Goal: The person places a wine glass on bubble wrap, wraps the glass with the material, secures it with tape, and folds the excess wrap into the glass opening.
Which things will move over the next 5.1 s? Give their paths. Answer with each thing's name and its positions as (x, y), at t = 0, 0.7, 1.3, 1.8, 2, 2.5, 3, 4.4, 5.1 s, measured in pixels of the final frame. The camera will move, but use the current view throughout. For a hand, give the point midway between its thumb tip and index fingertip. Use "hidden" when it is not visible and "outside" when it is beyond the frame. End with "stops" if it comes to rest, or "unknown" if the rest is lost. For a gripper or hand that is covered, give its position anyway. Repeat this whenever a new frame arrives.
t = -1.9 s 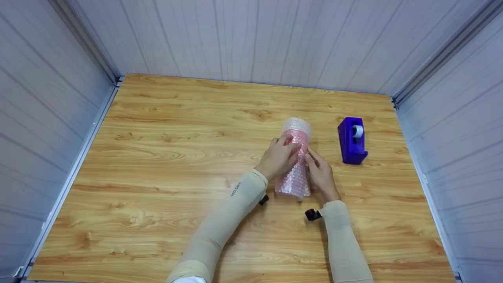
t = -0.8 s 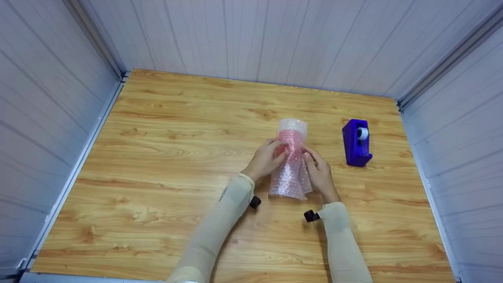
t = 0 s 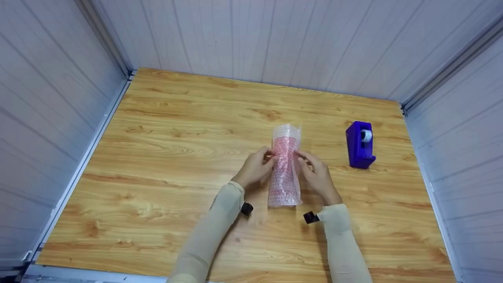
left hand: (274, 154) (272, 151) (279, 149) (279, 147) (279, 148) (281, 150) (282, 147) stops
right hand: (294, 153) (285, 157) (281, 163) (281, 163) (280, 164) (279, 159) (279, 156) (311, 153) (371, 145)

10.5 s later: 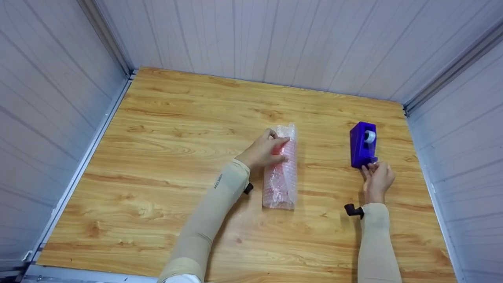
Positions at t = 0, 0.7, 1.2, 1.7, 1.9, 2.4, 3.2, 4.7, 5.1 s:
piece of clear tape: (373, 163) (369, 164) (366, 166) (363, 165) (361, 166) (348, 163) (309, 151) (286, 146) (287, 147)
right hand: (375, 164) (367, 162) (362, 163) (358, 164) (357, 164) (344, 161) (306, 150) (284, 149) (286, 149)

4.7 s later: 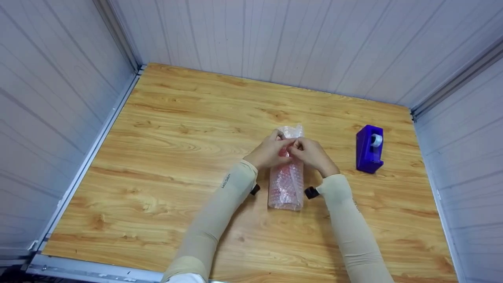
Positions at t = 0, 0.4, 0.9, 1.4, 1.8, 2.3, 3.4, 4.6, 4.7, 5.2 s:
red glass in bubble wrap: (287, 167) (287, 168) (286, 167) (287, 167) (287, 167) (287, 167) (297, 145) stops
left hand: (293, 147) (292, 147) (292, 147) (291, 147) (290, 143) (281, 144) (291, 131) (294, 136) stops
right hand: (290, 149) (292, 150) (294, 148) (296, 149) (297, 150) (295, 153) (305, 136) (308, 140) stops

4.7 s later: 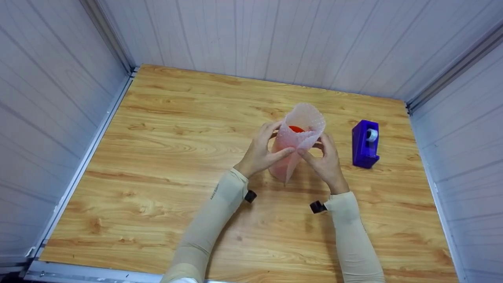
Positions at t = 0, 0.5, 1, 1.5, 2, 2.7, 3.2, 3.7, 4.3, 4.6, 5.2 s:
left hand: (288, 134) (288, 135) (288, 135) (288, 135) (287, 136) (290, 140) (289, 143) (287, 144) (290, 146) stops
right hand: (302, 138) (302, 140) (300, 148) (298, 147) (298, 147) (298, 146) (297, 146) (299, 145) (295, 144) stops

